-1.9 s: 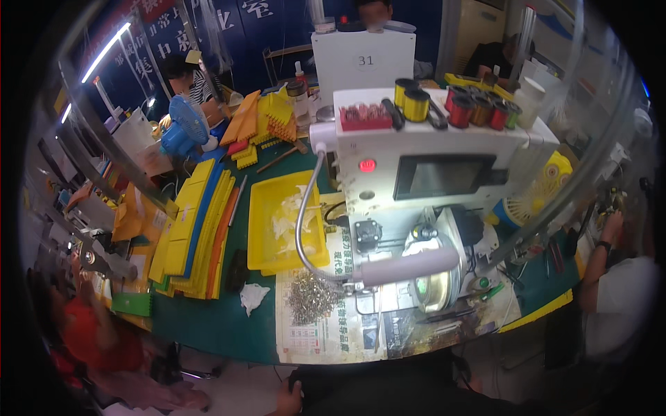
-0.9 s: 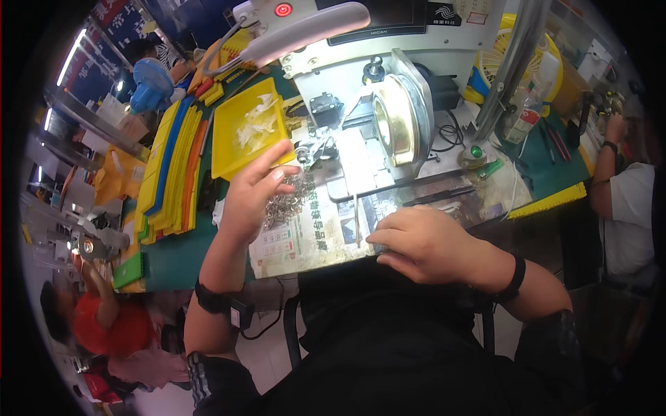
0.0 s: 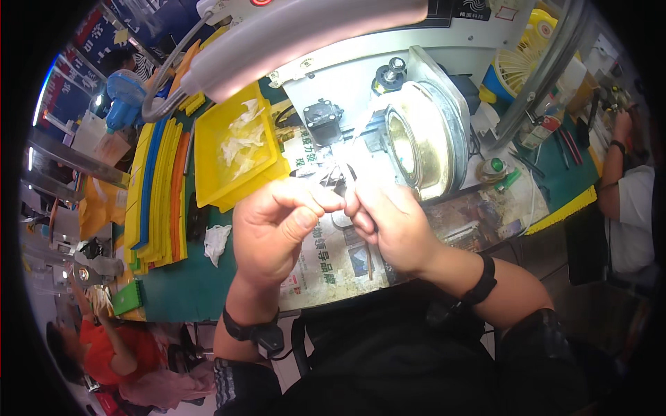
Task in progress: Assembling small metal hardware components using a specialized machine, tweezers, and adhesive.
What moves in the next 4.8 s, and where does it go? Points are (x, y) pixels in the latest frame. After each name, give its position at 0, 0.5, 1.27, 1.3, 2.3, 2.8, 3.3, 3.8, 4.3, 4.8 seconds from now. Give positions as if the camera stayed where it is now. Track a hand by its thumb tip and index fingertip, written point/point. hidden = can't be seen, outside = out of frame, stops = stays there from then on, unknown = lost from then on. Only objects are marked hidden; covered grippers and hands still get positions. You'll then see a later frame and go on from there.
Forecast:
white glue bottle with green nozzle: (567, 83) (567, 83) (567, 83) (567, 83) (567, 83) (567, 83) (567, 83) (564, 78) (531, 204) (470, 208)
dark slim utility knife: (353, 175) (346, 170) (460, 213) stops
small metal hook with thin line: (342, 200) (340, 227) hidden hidden (371, 240) (379, 243) (366, 237) (362, 233) (385, 233) (387, 237)
left hand: (313, 212)/(319, 211) (328, 236)/(330, 234) (308, 200)/(295, 192) (316, 203)/(303, 198) (356, 246)/(359, 236) (373, 246)/(368, 243) (359, 241)/(356, 241) (356, 234)/(349, 233) (376, 233)/(371, 230) (380, 236)/(372, 232)
right hand: (360, 183)/(350, 214) (353, 172)/(346, 205) (384, 263)/(384, 232) (370, 253)/(372, 225) (379, 239)/(373, 244) (395, 246)/(395, 236) (386, 244)/(389, 235) (568, 74)/(572, 75) (546, 222)/(547, 164) (462, 249)/(475, 182)

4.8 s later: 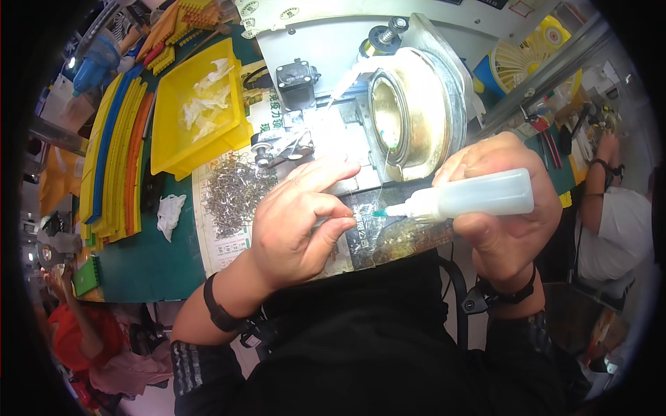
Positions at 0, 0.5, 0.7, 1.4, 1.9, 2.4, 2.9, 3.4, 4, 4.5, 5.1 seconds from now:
white glue bottle with green nozzle: (468, 198) (463, 197) (465, 197) (565, 170) (607, 107) (569, 86) stops
dark slim utility knife: (438, 199) (438, 199) (438, 199) (438, 199) (438, 199) (438, 199) (435, 203) (430, 210) (458, 192) (462, 193) (496, 234)
small metal hook with thin line: (359, 218) (360, 219) (359, 220) (344, 222) (339, 213) (336, 212) (352, 214) stops
left hand: (350, 216)/(342, 211) (352, 219)/(344, 211) (352, 221)/(343, 213) (335, 225)/(330, 222) (330, 213)/(321, 214) (329, 211)/(323, 211) (340, 214)/(333, 210) (344, 216)/(333, 214) stops
right hand: (456, 244)/(473, 169) (443, 244)/(464, 171) (445, 245)/(465, 171) (576, 177)/(571, 156) (614, 105)/(610, 99) (581, 106)/(579, 101) (462, 204)/(465, 189) (465, 206)/(472, 197) (483, 193)/(488, 186) (459, 196)/(451, 189) (512, 242)/(501, 215)

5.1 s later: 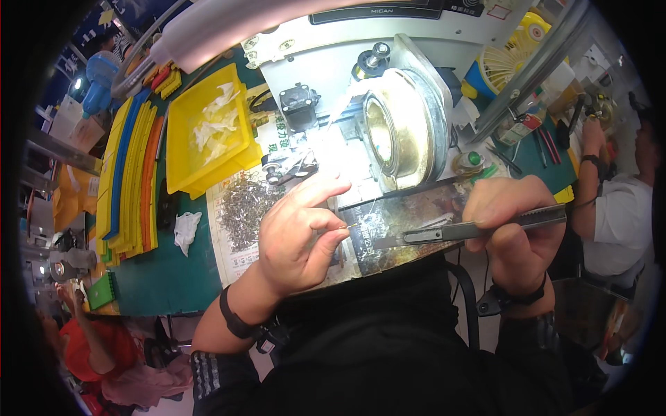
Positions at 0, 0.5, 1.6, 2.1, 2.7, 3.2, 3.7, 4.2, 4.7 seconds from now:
dark slim utility knife: (473, 229) (461, 227) (440, 227) (434, 238) (430, 211) stops
small metal hook with thin line: (353, 226) (353, 227) (356, 231) (356, 239) (344, 232) (337, 216) (337, 241) (337, 244) (316, 256)
left hand: (346, 228)/(335, 224) (345, 228)/(338, 224) (351, 234)/(339, 227) (352, 241)/(340, 234) (337, 233)/(331, 229) (330, 214)/(322, 216) (332, 238)/(322, 238) (332, 246)/(318, 244) (314, 253)/(300, 253)
right hand: (495, 236)/(485, 213) (470, 243)/(470, 216) (428, 253)/(435, 214) (428, 255)/(430, 231) (486, 190)/(482, 174) (504, 182)/(499, 171) (524, 172)/(520, 159) (530, 147)/(523, 132) (579, 147)/(565, 137)

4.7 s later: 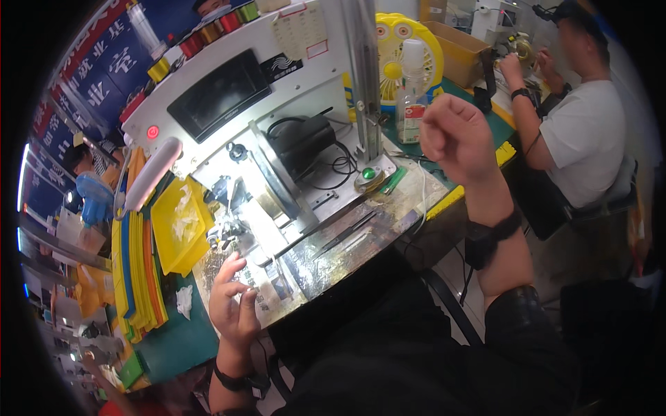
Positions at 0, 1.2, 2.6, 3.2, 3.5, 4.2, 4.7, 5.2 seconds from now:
small metal hook with thin line: (257, 288) (314, 287) (310, 274) hidden hidden hidden hidden hidden
left hand: (253, 286)/(246, 288) (308, 293)/(303, 289) (304, 283)/(300, 276) (283, 270)/(288, 263) (281, 277)/(281, 266) (356, 291)/(358, 271) (352, 316)/(375, 296) (351, 322)/(365, 309)
right hand: (431, 109)/(414, 111) (326, 284)/(312, 272) (322, 275)/(322, 270) unknown

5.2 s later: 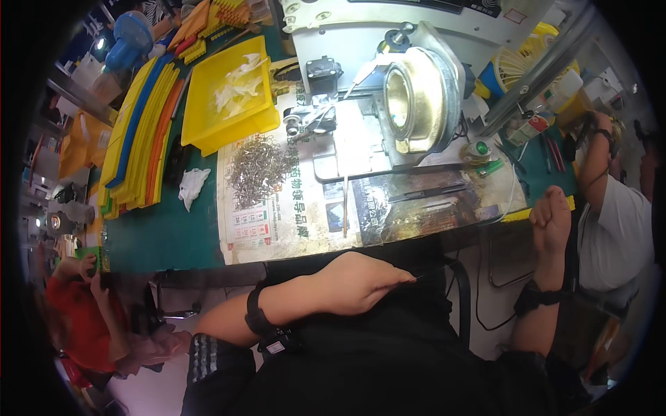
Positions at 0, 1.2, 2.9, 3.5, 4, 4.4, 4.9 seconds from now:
left hand: (392, 287)/(412, 279) outside/(391, 403) unknown
right hand: (556, 191)/(547, 192) (500, 175)/(500, 165) (458, 185)/(459, 180) stops

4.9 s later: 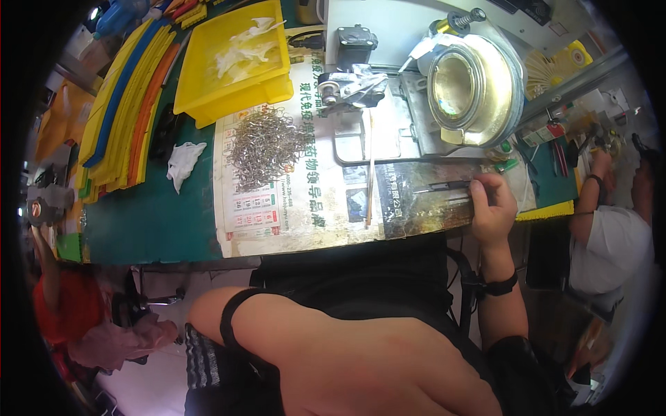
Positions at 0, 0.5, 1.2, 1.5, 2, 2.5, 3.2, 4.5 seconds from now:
left hand: outside outside outside outside outside/(550, 394) outside/(614, 373) outside unknown

